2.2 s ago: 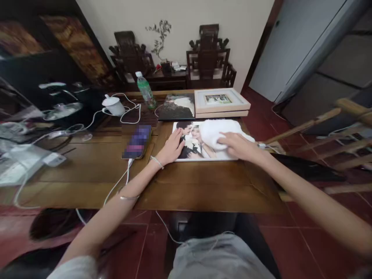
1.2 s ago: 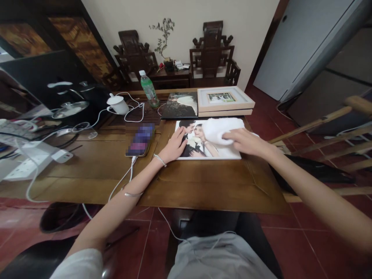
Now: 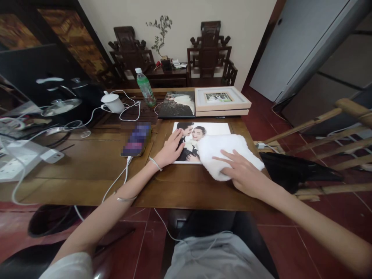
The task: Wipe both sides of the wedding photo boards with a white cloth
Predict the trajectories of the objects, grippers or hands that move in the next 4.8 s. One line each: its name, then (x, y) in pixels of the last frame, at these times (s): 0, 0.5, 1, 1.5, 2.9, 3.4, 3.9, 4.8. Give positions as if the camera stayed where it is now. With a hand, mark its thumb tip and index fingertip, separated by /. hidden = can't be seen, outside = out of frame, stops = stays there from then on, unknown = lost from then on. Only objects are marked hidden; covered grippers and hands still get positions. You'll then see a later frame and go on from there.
white cloth: (228, 155) (217, 119) (230, 162) (210, 119) (217, 151) (205, 123) (214, 147) (209, 140)
right hand: (237, 173)/(219, 175) (228, 126)/(216, 128) (243, 182)/(222, 183) (220, 123)/(210, 126) (222, 166)/(204, 165) (203, 132)/(196, 133) (217, 162)/(199, 159) (210, 154)/(195, 152)

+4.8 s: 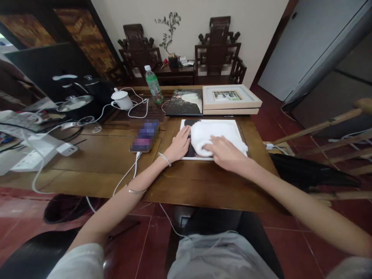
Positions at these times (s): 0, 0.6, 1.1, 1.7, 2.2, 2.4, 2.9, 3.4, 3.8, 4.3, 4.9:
white cloth: (216, 139) (209, 124) (222, 145) (194, 119) (238, 131) (241, 159) (225, 118) (238, 157) (222, 118) (239, 160) (220, 119)
right hand: (217, 153)/(202, 151) (209, 134)/(196, 133) (233, 160)/(216, 162) (194, 122)/(188, 125) (248, 146)/(232, 145) (254, 179)/(233, 179) (234, 127)/(221, 126) (248, 178)/(227, 178) (230, 125)/(218, 126) (247, 182)/(224, 180) (220, 126)/(210, 127)

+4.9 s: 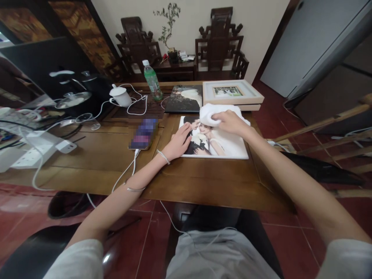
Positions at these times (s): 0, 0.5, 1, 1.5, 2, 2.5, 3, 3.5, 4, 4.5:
white cloth: (221, 115) (228, 150) (212, 113) (222, 157) (213, 119) (219, 150) (205, 127) (226, 135) (195, 116) (240, 142)
left hand: (191, 137)/(194, 127) (192, 136)/(194, 126) (191, 137)/(194, 127) (190, 136)/(194, 127) (190, 136)/(194, 127) (190, 137)/(194, 126) (185, 126)/(187, 116) (194, 136)/(195, 125) stops
right hand: (220, 123)/(210, 124) (236, 169)/(216, 166) (209, 119)/(202, 121) (224, 173)/(208, 172) (207, 128)/(198, 127) (221, 167)/(203, 165) (202, 140)/(191, 139) (232, 149)/(216, 148) (195, 124)/(184, 122) (247, 160)/(229, 159)

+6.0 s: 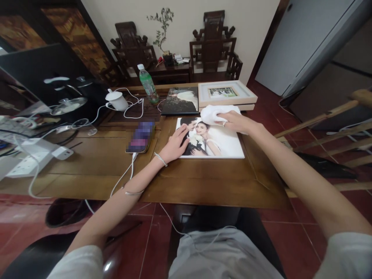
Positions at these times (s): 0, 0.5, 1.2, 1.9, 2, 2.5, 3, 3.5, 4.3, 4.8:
white cloth: (219, 115) (233, 156) (220, 118) (211, 120) (209, 116) (219, 152) (201, 125) (221, 132) (226, 117) (234, 152)
left hand: (189, 139)/(192, 128) (189, 139)/(191, 128) (189, 139)/(191, 128) (189, 139)/(191, 128) (189, 139)/(191, 128) (187, 138)/(191, 127) (182, 129)/(183, 118) (192, 136)/(191, 126) (188, 138)/(192, 128) (188, 138)/(192, 128)
right hand: (220, 123)/(213, 123) (242, 177)/(226, 180) (221, 129)/(212, 127) (207, 130)/(198, 129) (204, 124)/(197, 124) (221, 173)/(203, 169) (199, 137)/(188, 134) (220, 145)/(208, 144) (222, 124)/(217, 126) (239, 170)/(225, 170)

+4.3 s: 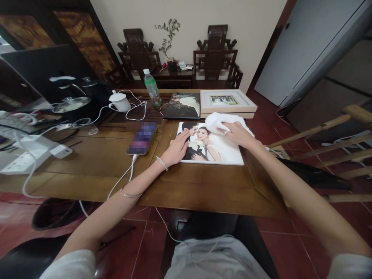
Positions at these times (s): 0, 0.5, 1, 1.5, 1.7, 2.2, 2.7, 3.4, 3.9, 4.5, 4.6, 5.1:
white cloth: (227, 124) (233, 159) (223, 122) (231, 162) (221, 136) (218, 142) (212, 132) (220, 160) (208, 137) (226, 139) (223, 131) (198, 122)
right hand: (223, 131)/(217, 132) (238, 177)/(224, 176) (219, 126)/(218, 129) (236, 179)/(222, 179) (216, 145)/(210, 146) (214, 156)/(203, 153) (207, 141)/(200, 141) (221, 179)/(204, 176) (200, 148)/(191, 146) (223, 148)/(215, 148) (217, 139)/(212, 139) (189, 123)/(190, 129)

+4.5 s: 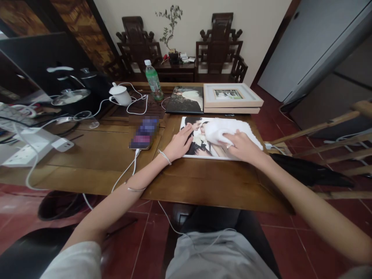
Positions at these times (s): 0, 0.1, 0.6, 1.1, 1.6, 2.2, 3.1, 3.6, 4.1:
white cloth: (231, 134) (227, 126) (201, 117) (240, 142) (230, 125) (240, 151) (224, 132) (220, 141) (216, 122)
right hand: (227, 144)/(219, 144) (221, 135)/(215, 135) (192, 118)/(193, 124) (235, 150)/(229, 153) (224, 129)/(222, 133) (235, 162)/(229, 165) (215, 139)/(210, 142) (214, 149)/(206, 151) (205, 124)/(201, 126)

